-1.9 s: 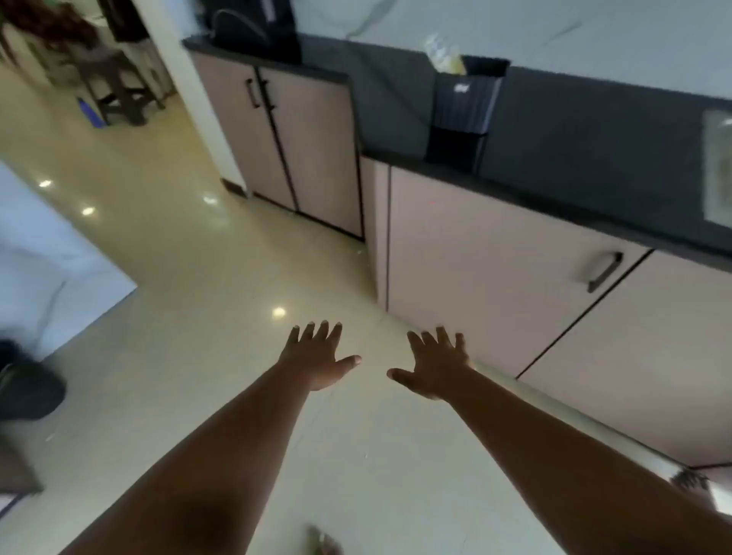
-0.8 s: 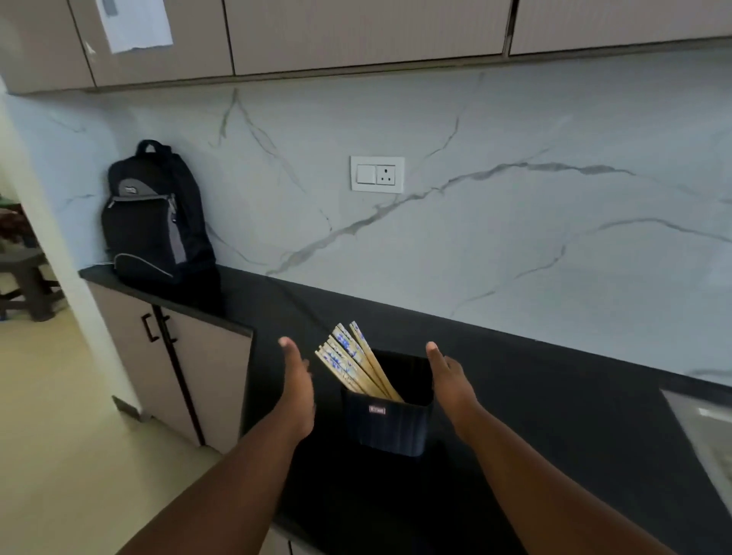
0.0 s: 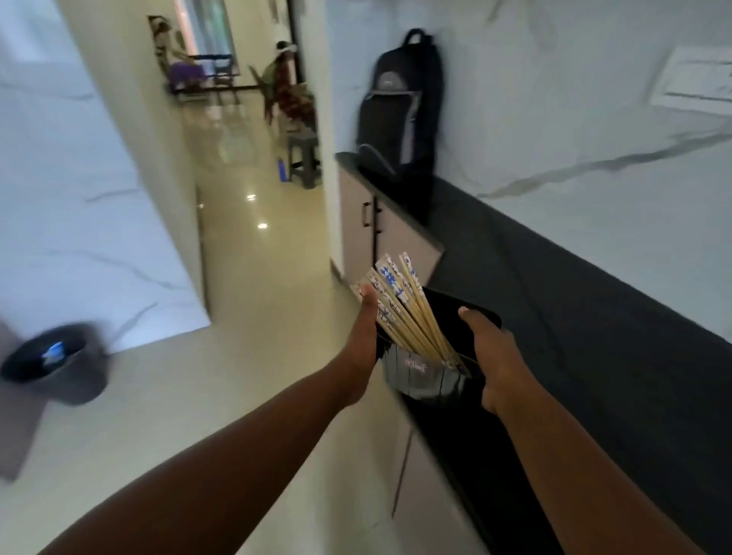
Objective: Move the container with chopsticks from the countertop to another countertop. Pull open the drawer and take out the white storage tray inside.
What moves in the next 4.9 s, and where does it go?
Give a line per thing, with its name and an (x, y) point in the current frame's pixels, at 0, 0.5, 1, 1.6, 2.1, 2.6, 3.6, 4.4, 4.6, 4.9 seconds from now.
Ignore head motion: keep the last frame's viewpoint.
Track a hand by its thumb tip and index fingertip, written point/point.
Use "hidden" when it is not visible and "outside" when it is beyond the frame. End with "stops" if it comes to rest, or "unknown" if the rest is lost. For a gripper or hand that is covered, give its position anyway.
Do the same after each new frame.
dark ribbed chopstick container: (432, 355) outside outside hidden hidden hidden hidden hidden hidden hidden
left hand: (372, 286)/(406, 292) outside unknown
right hand: (459, 310)/(475, 325) outside/(48, 523) outside unknown

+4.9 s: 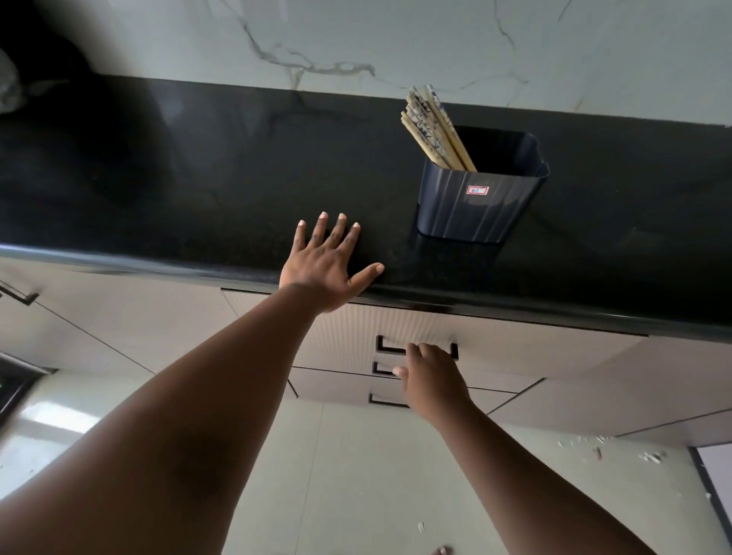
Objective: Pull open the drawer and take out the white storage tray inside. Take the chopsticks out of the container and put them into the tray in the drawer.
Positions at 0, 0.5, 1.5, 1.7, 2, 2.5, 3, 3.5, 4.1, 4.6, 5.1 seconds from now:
dark ribbed chopstick container: (478, 190) (478, 190) (478, 190) (478, 190) (478, 190) (478, 190) (478, 190) (480, 203) (492, 176) stops
kitchen drawer with black handle: (416, 347) (421, 400) stops
white slotted storage tray: hidden (421, 337) (423, 348) (424, 352) (420, 384) (418, 371) stops
pair of blue-patterned wooden chopsticks: hidden hidden hidden hidden hidden hidden hidden hidden hidden (413, 153) (506, 152)
left hand: (378, 263)/(354, 221) (379, 264)/(354, 221) (359, 324)/(336, 311) (370, 325)/(348, 321) (361, 355)/(341, 351) (383, 289)/(367, 301) (385, 84)/(425, 133) (369, 122)/(445, 171) (380, 223)/(359, 201) (381, 239)/(360, 204) (369, 227)/(353, 197)
right hand: (398, 361)/(409, 348) (394, 436)/(404, 383) (496, 346)/(508, 332) (494, 361)/(496, 342) (506, 387)/(498, 372) (509, 292)/(506, 304) (559, 113)/(548, 136) (516, 160)/(519, 166) (383, 176)/(403, 164) (404, 168)/(414, 181) (494, 140)/(488, 137)

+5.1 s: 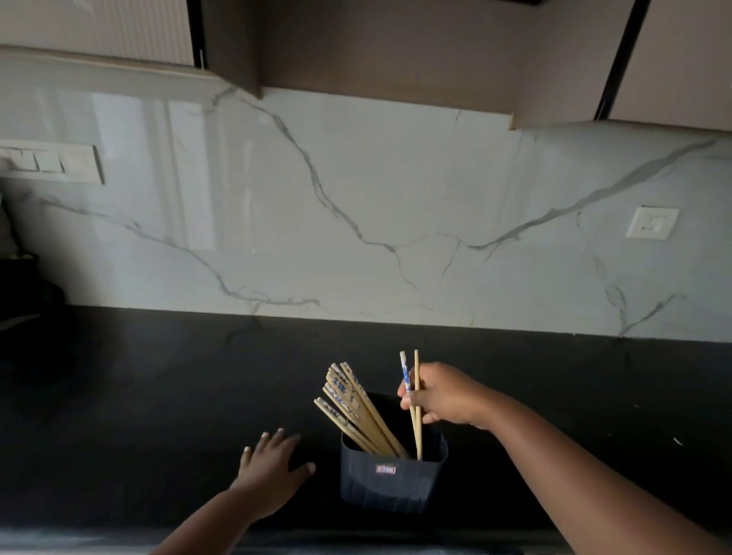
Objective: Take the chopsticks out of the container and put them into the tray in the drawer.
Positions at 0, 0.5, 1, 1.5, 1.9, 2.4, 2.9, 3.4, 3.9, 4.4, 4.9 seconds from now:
pair of blue-patterned wooden chopsticks: (414, 406) (405, 321) (428, 324) (394, 332) (382, 333) (377, 326) (370, 317) (372, 327) (338, 414) outside outside
left hand: (314, 461)/(299, 427) (376, 346)/(412, 338) (378, 315)/(404, 289) (393, 310)/(396, 292) (386, 321)/(390, 306) (383, 309)/(384, 305) (374, 297)/(372, 293) (378, 312)/(374, 313) (283, 288)/(308, 307) (295, 467)/(275, 433) (296, 467)/(277, 433)
right hand: (404, 398)/(400, 395) (398, 274)/(395, 273) (422, 268)/(415, 263) (384, 289)/(390, 276) (374, 291)/(379, 283) (372, 285)/(376, 280) (364, 341)/(364, 334) (365, 348)/(368, 344) (350, 450)/(351, 441) outside outside

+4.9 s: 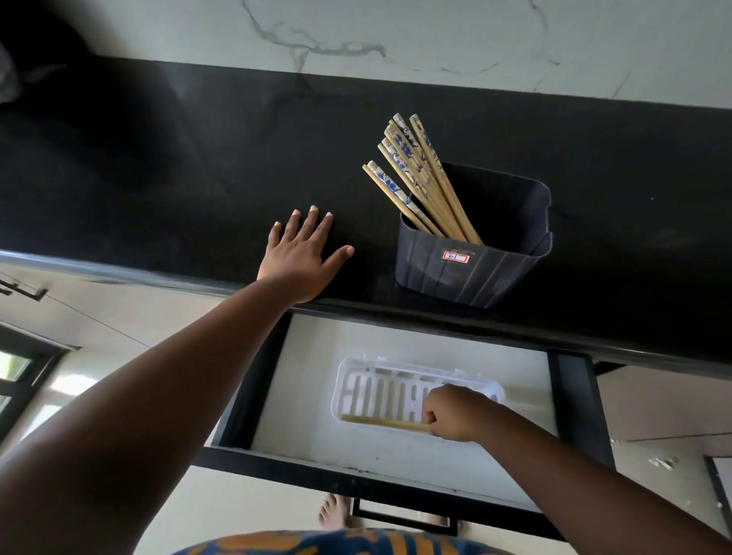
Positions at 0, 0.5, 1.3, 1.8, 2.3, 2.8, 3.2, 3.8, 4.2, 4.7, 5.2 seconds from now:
pair of blue-patterned wooden chopsticks: hidden hidden (411, 205) (438, 192) outside outside outside outside outside outside outside
left hand: (348, 246)/(328, 210) (348, 245)/(328, 210) (348, 246)/(326, 210) (347, 247)/(325, 211) outside outside outside outside outside outside outside
right hand: (442, 423)/(448, 432) (439, 416)/(424, 423) (402, 193)/(413, 181) (396, 178)/(426, 181) outside unknown

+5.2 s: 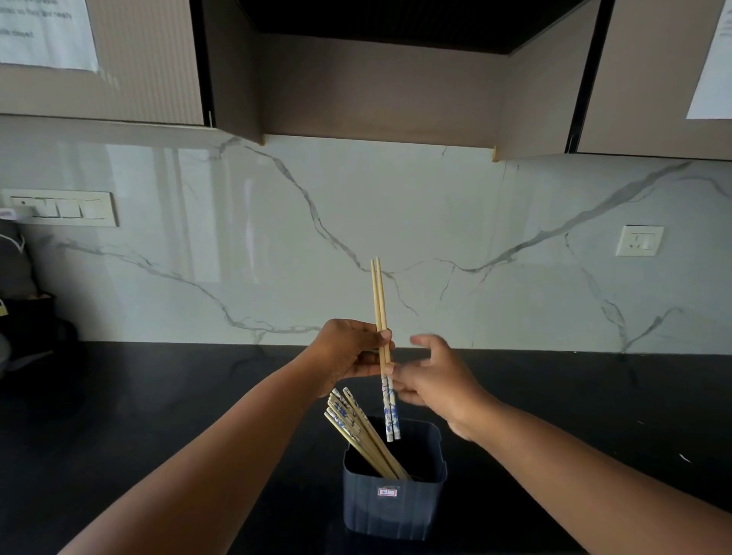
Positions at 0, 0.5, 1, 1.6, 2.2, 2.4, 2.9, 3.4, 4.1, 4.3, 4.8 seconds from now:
pair of blue-patterned wooden chopsticks: (384, 349) (386, 365) outside outside outside outside outside outside stops
pair of blue-patterned wooden chopsticks: hidden hidden hidden hidden hidden hidden hidden hidden hidden (344, 407) (388, 373)
left hand: (391, 335)/(389, 342) (375, 324)/(379, 339) (290, 457)/(266, 441) (299, 489)/(273, 459) (299, 489)/(273, 458) (299, 489)/(273, 459) (300, 489)/(273, 458) (299, 490)/(274, 458) (299, 489)/(273, 458) (299, 490)/(272, 457) (305, 467)/(277, 439)
right hand: (385, 371)/(404, 337) (383, 405)/(386, 385) outside outside outside outside outside (342, 446)/(344, 440) (322, 417)/(340, 414) (347, 409)/(348, 407) (379, 316)/(380, 317)

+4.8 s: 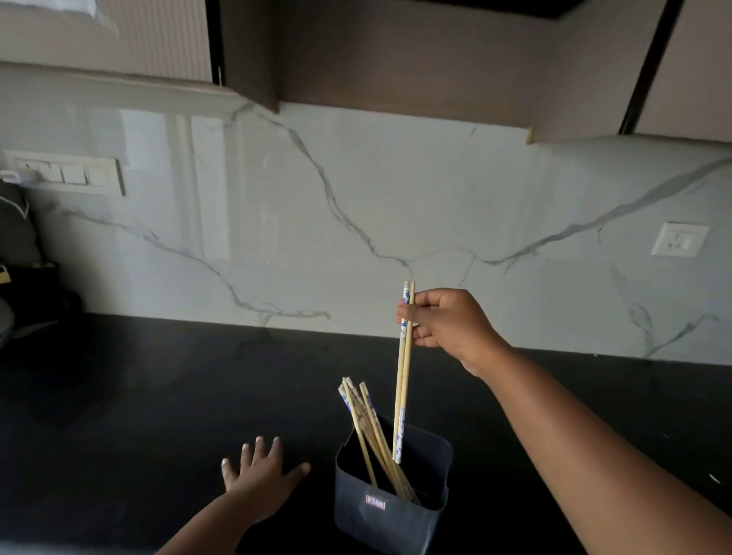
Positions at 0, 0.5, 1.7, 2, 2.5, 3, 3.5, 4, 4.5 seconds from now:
pair of blue-patterned wooden chopsticks: (404, 372) (399, 343) (402, 367) (386, 351) (374, 391) outside outside outside outside
left hand: (307, 461)/(280, 429) (381, 364)/(406, 366) (411, 330)/(408, 332) (385, 311)/(386, 317) (357, 338)/(364, 354) (304, 498)/(285, 460) (304, 495)/(287, 456) stops
right hand: (397, 309)/(398, 310) (401, 265)/(399, 268) (397, 285)/(398, 280) (383, 345)/(383, 341) (372, 420)/(372, 415) outside outside outside (339, 456)/(340, 458)

